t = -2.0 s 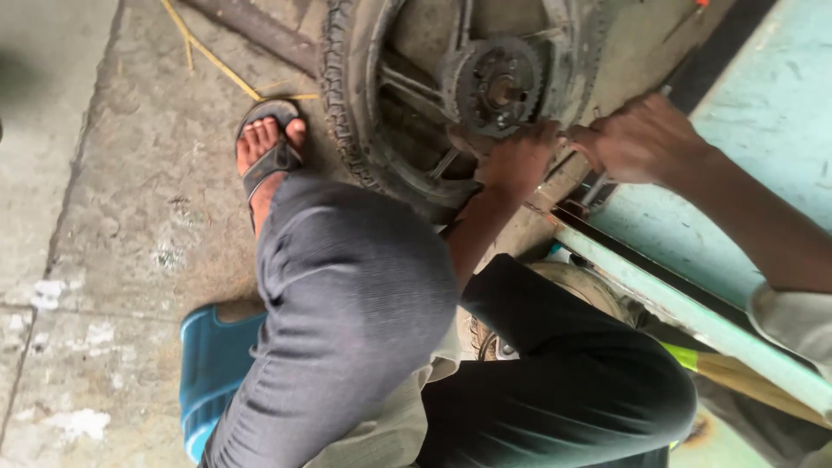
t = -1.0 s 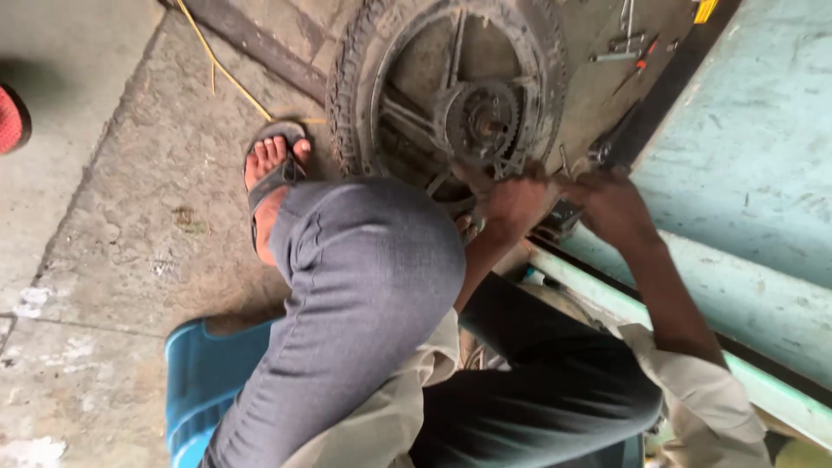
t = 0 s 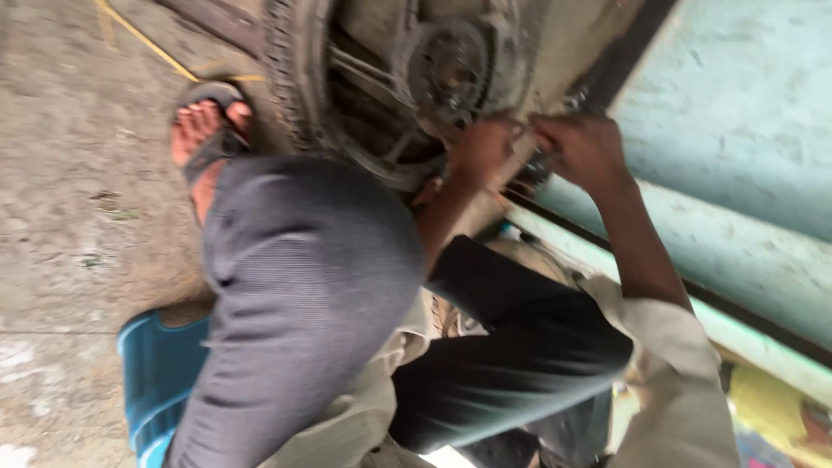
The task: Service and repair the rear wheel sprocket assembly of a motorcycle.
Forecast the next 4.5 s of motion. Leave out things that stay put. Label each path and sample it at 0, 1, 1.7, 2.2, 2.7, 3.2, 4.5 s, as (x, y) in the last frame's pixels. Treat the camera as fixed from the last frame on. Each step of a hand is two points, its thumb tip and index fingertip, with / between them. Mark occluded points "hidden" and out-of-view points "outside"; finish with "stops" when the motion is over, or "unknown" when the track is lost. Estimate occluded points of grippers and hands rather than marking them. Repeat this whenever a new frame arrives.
T-handle socket wrench with red band: (523, 127) hidden hidden hidden (569, 103) (499, 236) (498, 135)
dirty grey rag: (449, 134) (485, 90) (465, 34) (486, 28) (576, 150) (495, 283) (520, 366)
left hand: (508, 140)/(507, 131) (555, 329)/(565, 299) unknown
right hand: (539, 141)/(529, 123) (497, 107)/(505, 66) (501, 25)/outside (525, 47)/(519, 10) (591, 188)/(577, 174) (513, 278)/(492, 224) (613, 226)/(630, 191)

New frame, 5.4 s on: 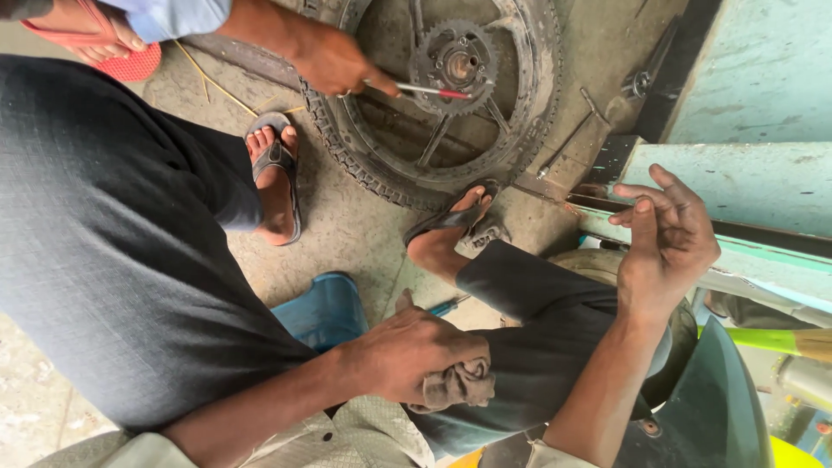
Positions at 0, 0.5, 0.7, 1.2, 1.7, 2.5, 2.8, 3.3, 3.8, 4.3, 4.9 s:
T-handle socket wrench with red band: (410, 87) (410, 87) (410, 87) (410, 87) (410, 87) (410, 87) (410, 87) (410, 87) (400, 141) (543, 21) outside
dirty grey rag: (455, 383) (452, 374) (452, 369) (450, 361) (453, 363) (452, 357) (454, 355) (446, 360) (427, 378) (507, 167) (412, 121)
left hand: (445, 394)/(467, 362) (444, 380)/(472, 346) (443, 380)/(477, 339) (438, 372)/(476, 326) (442, 371)/(475, 328) (440, 366)/(472, 322) (441, 365)/(473, 323) (445, 369)/(458, 334) (425, 391)/(424, 354) (524, 173)/(522, 111) (473, 124)/(474, 137)
right hand: (640, 195)/(656, 171) (648, 194)/(665, 171) (650, 192)/(667, 169) (652, 188)/(667, 167) (655, 186)/(669, 165) (661, 181)/(673, 162) (668, 182)/(680, 163) (478, 199)/(503, 172) (470, 160)/(464, 168) (601, 102)/(605, 121) (530, 90)/(529, 72)

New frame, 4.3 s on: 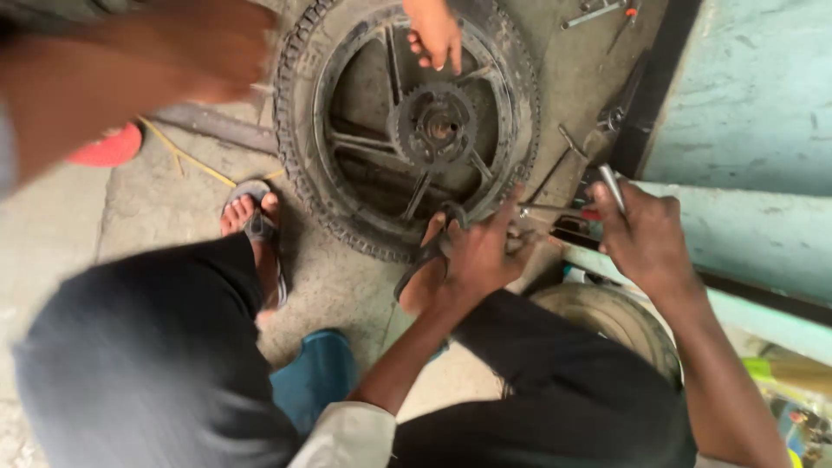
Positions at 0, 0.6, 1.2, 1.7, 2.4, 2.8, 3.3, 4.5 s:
T-handle socket wrench with red band: (562, 211) (467, 80) (373, 52) (334, 33) (328, 40) (321, 37) (293, 43) (290, 53)
dirty grey rag: (501, 241) (399, 193) (342, 183) (336, 184) (338, 191) stops
small metal nut: hidden hidden (512, 104) (454, 111) (454, 123) (449, 123) (454, 122) (454, 119)
left hand: (518, 246)/(513, 183) (462, 194)/(464, 208) (413, 171)/(402, 178) (409, 171)/(399, 174) (410, 173)/(400, 184) (408, 168)/(402, 178) (407, 167)/(401, 168) (409, 172)/(406, 176)
right hand: (596, 190)/(600, 202) (512, 132)/(511, 115) (507, 103)/(513, 89) (460, 119)/(454, 106) (467, 114)/(469, 114) (453, 129)/(467, 120) (457, 120)/(464, 108) (457, 121)/(460, 109)

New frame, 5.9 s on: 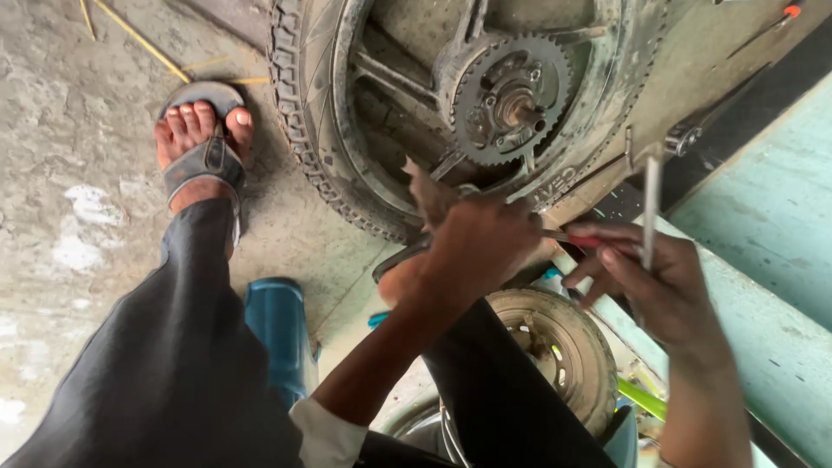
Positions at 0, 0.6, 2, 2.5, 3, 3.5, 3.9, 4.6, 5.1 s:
T-handle socket wrench with red band: (566, 237) (561, 218) (561, 215) (567, 201) (579, 240) (552, 233) (556, 229) (562, 208) (575, 199)
dirty grey rag: (432, 198) (461, 224) (509, 208) (537, 180) (479, 212) (467, 211) (469, 207) (465, 200) (577, 305)
left hand: (524, 236)/(520, 229) (553, 245)/(562, 217) (648, 293)/(639, 223) (692, 247)/(656, 227) (573, 256)/(604, 210) (557, 230)/(560, 204) (560, 233)/(564, 211) (568, 219)/(567, 196) (604, 275)/(650, 212)
right hand: (602, 263)/(581, 235) (606, 277)/(604, 256) (588, 257)/(612, 264) (584, 226)/(625, 207) (616, 300)/(622, 283) (569, 290)/(575, 267) (578, 283)/(578, 256) (603, 250)/(596, 226) (637, 202)/(647, 211)

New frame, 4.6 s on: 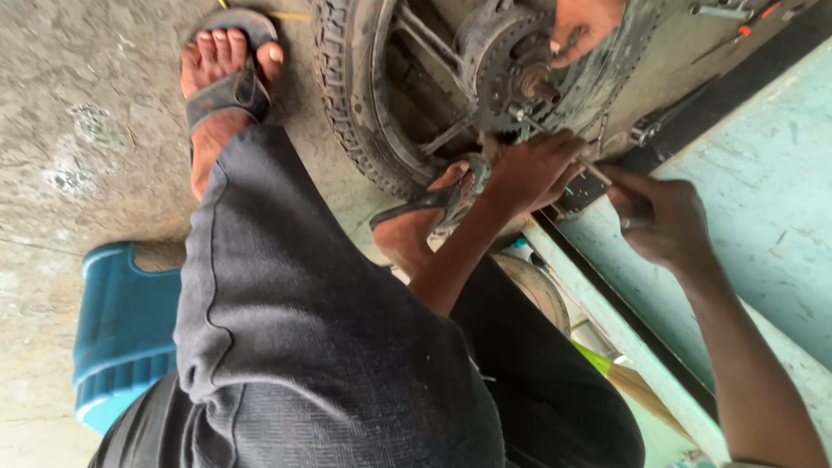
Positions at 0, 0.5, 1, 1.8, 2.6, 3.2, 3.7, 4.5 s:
T-handle socket wrench with red band: (578, 159) (592, 150) (600, 153) (595, 164) (617, 143) (601, 170) (589, 169) (595, 145)
dirty grey rag: (491, 149) (606, 226) (591, 125) (527, 178) (606, 188) (528, 153) (523, 154) (595, 130)
left hand: (583, 168)/(583, 148) (641, 193)/(666, 152) (706, 170)/(687, 150) (613, 181)/(608, 137) (731, 179)/(667, 163) (624, 215)/(623, 160) (609, 231)/(625, 156) (742, 186)/(681, 170)
right hand: (612, 192)/(605, 175) (630, 161)/(635, 170) (648, 165)/(634, 172) (637, 202)/(621, 166) (645, 172)/(654, 141) (628, 204)/(630, 182) (617, 220)/(612, 188) (635, 182)/(659, 147)

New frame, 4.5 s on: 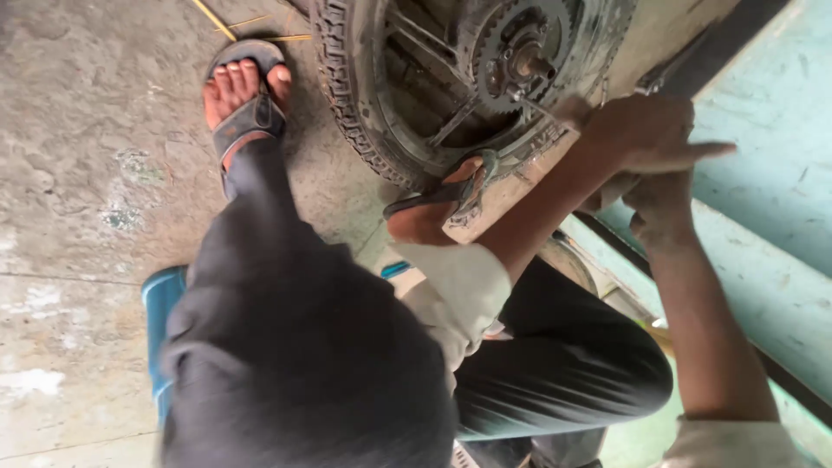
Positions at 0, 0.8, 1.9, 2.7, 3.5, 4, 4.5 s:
T-handle socket wrench with red band: (578, 133) (575, 168) (586, 136) (574, 145) (574, 132) (568, 145) (573, 150)
dirty grey rag: (578, 117) (489, 157) (530, 148) (518, 147) (515, 137) (521, 152) (518, 151)
left hand: (730, 155)/(670, 146) (583, 166)/(576, 143) (607, 232)/(629, 127) (589, 169)/(596, 137) (589, 159)/(597, 119) (596, 179)/(604, 140) (592, 182)/(598, 148)
right hand: (621, 164)/(641, 127) (594, 208)/(593, 181) (616, 149)/(613, 156) (599, 185)/(610, 175) (614, 160)/(610, 147) (604, 189)/(601, 158) (627, 186)/(607, 160)

